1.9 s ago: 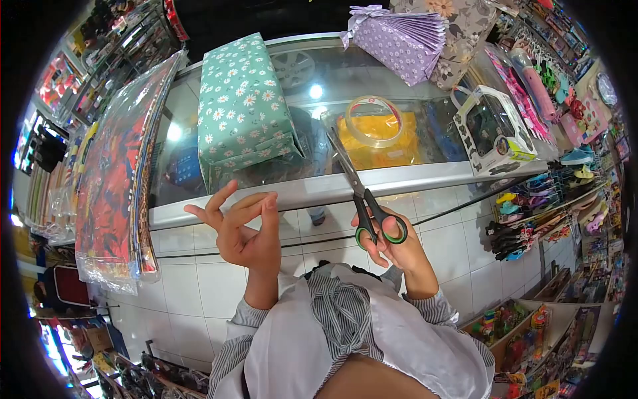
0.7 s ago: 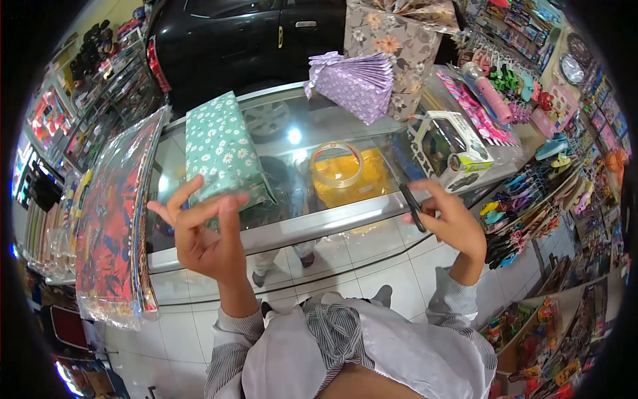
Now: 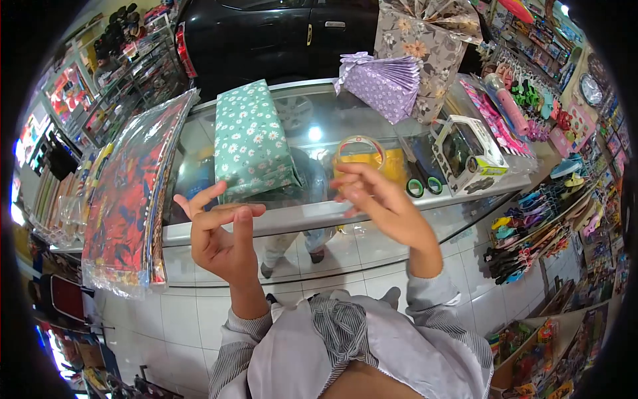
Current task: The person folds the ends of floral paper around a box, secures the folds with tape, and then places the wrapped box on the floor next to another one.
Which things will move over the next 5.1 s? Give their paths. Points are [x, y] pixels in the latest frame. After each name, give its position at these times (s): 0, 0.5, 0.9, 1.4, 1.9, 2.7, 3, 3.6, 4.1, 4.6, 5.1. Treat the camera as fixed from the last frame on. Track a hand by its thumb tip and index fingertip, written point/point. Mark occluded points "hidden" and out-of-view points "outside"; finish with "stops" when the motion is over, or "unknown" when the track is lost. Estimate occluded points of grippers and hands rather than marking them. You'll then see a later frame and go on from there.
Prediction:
box wrapped in green daisy paper: [252, 140] [252, 140] [252, 140] [252, 140] [252, 140] [252, 140] [252, 140] [252, 140] [252, 140] [256, 127] [257, 124]
strip of clear tape: hidden [267, 247] [263, 240] [266, 232] [262, 223] [252, 191] [256, 190] [268, 190] [263, 184] [255, 180] [252, 176]
left hand: [245, 202]/[237, 214] [215, 230]/[216, 237] [212, 230]/[213, 237] [221, 233]/[221, 239] [224, 239]/[221, 241] [219, 204]/[219, 202] [223, 205]/[222, 206] [237, 204]/[233, 204] [240, 204]/[235, 202] [229, 191]/[225, 189] [224, 181]/[220, 180]
right hand: [347, 192]/[336, 173] [325, 224]/[299, 224] [303, 283]/[301, 263] [316, 241]/[312, 237] [308, 210]/[304, 207] [287, 186]/[285, 183] [290, 186]/[291, 181] [302, 180]/[303, 178] [312, 177]/[307, 172] [292, 186]/[295, 181] [286, 177]/[288, 174]

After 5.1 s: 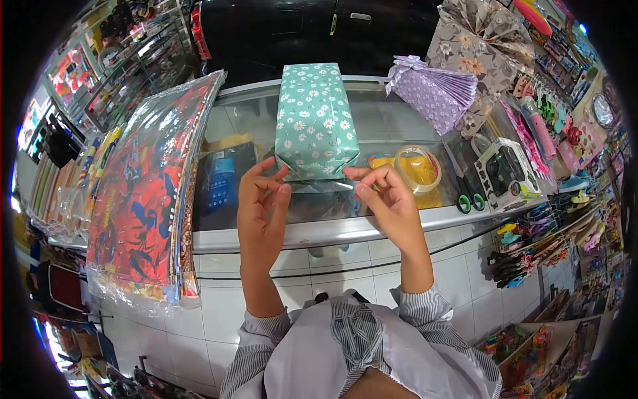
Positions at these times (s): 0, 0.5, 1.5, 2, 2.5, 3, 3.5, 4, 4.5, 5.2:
strip of clear tape: [321, 184] [321, 184] [318, 179] [317, 179] [313, 180] [290, 182] [285, 174] [285, 178] [281, 175] [292, 183]
left hand: [285, 187]/[280, 185] [294, 199]/[289, 199] [293, 200]/[289, 198] [288, 195]/[285, 195] [287, 194]/[284, 194] [283, 190]/[278, 187] [272, 173]/[269, 174] [280, 181]/[270, 184] [278, 179]/[270, 184] [279, 185]/[271, 190]
right hand: [358, 188]/[361, 185] [363, 174]/[360, 172] [351, 166]/[359, 143] [357, 162]/[351, 135] [358, 151]/[354, 139] [311, 193]/[312, 180] [297, 177]/[297, 172] [295, 180]/[301, 177] [286, 180]/[294, 173] [279, 168]/[265, 148]

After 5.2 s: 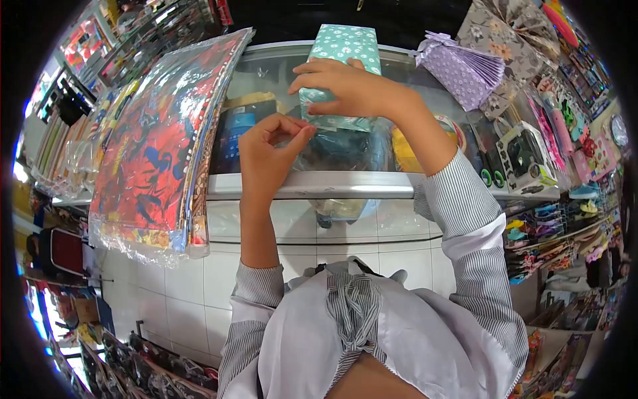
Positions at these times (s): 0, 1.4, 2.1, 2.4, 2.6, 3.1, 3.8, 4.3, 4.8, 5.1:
box wrapped in green daisy paper: [342, 73] [341, 84] [340, 86] [340, 85] [339, 86] [339, 83] [355, 77] [359, 78] [363, 84] [374, 91]
left hand: [309, 129]/[301, 134] [300, 125]/[289, 131] [303, 121]/[286, 126] [301, 118]/[289, 119] [293, 120]/[287, 119] [311, 110]/[305, 80] [354, 121]/[345, 86] [359, 129]/[349, 88] [356, 135]/[349, 94] [367, 144]/[367, 103]
right hand: [311, 113]/[297, 94] [304, 113]/[292, 103] [303, 110]/[291, 102] [301, 103]/[293, 100] [299, 106]/[284, 97] [345, 111]/[337, 74] [379, 124]/[370, 91] [398, 129]/[378, 92] [398, 134]/[396, 82] [410, 140]/[413, 89]

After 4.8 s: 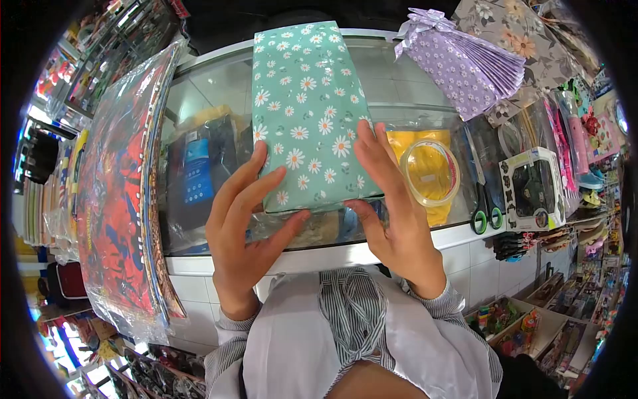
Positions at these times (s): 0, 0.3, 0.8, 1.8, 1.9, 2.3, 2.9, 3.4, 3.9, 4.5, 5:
box wrapped in green daisy paper: [311, 118] [329, 125] [336, 131] [336, 131] [336, 131] [329, 128] [323, 123] [296, 120] [265, 135] [260, 147] [256, 144]
left hand: [300, 214]/[279, 168] [317, 225]/[305, 183] [328, 238]/[321, 211] [353, 259]/[348, 191] [352, 256]/[349, 196] [330, 229]/[333, 207] [314, 222]/[300, 186] [303, 215]/[262, 175] [276, 237]/[230, 207] [292, 236]/[259, 215] [269, 247]/[248, 222]
right hand: [359, 205]/[348, 145] [373, 219]/[379, 154] [391, 223]/[415, 200] [389, 232]/[440, 202] [389, 229]/[445, 194] [386, 223]/[407, 183] [382, 222]/[382, 193] [356, 212]/[353, 180] [330, 256]/[325, 181] [332, 261]/[329, 186] [317, 223]/[308, 204]

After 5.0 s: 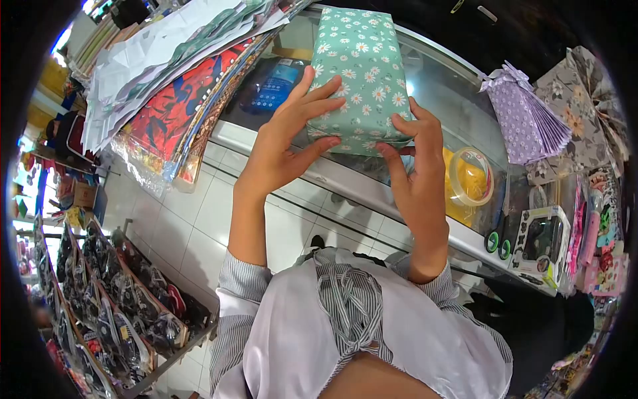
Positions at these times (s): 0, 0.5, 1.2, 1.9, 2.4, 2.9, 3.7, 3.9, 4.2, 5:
box wrapped in green daisy paper: [359, 80] [360, 81] [345, 75] [344, 72] [347, 68] [348, 68] [350, 68] [351, 66] [350, 68] [346, 64]
left hand: [336, 143]/[346, 103] [297, 66]/[306, 60] [296, 83]/[290, 72] [320, 108]/[280, 64] [334, 137]/[328, 88] [316, 152]/[327, 119] [346, 152]/[352, 133] [356, 148]/[362, 131] [354, 144]/[361, 133] [316, 110]/[296, 45]
right hand: [385, 146]/[393, 121] [394, 119]/[416, 88] [354, 147]/[397, 89] [340, 165]/[397, 96] [356, 149]/[372, 99] [362, 151]/[358, 117] [375, 145]/[376, 133] [374, 148]/[379, 131] [374, 150]/[401, 118] [380, 137]/[399, 91]

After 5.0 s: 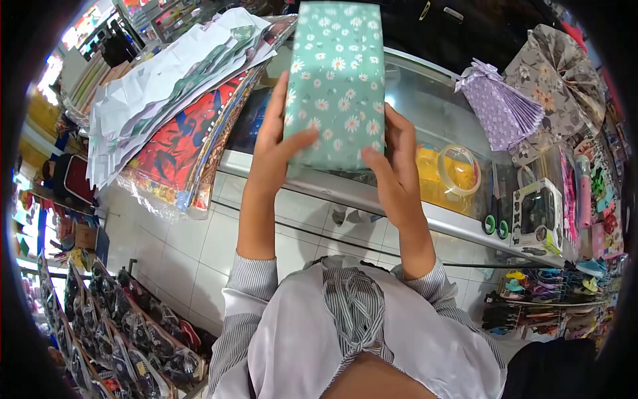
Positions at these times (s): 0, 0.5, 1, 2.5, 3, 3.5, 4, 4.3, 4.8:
box wrapped in green daisy paper: [336, 88] [357, 166] [373, 339] [490, 309] [471, 257] [446, 252] stops
left hand: [317, 131]/[290, 75] [328, 254]/[280, 158] [341, 357]/[365, 322] [491, 305]/[480, 303] [472, 261]/[466, 254] [442, 256]/[439, 249] [446, 261]/[445, 251] [447, 262]/[448, 253] [459, 266]/[460, 259]
right hand: [373, 146]/[383, 105] [394, 222]/[414, 166] [406, 347]/[405, 315] [500, 313]/[497, 304] [471, 266]/[474, 259] [460, 259]/[461, 256] [484, 268]/[483, 272] [484, 267]/[481, 269] [469, 265]/[477, 266]

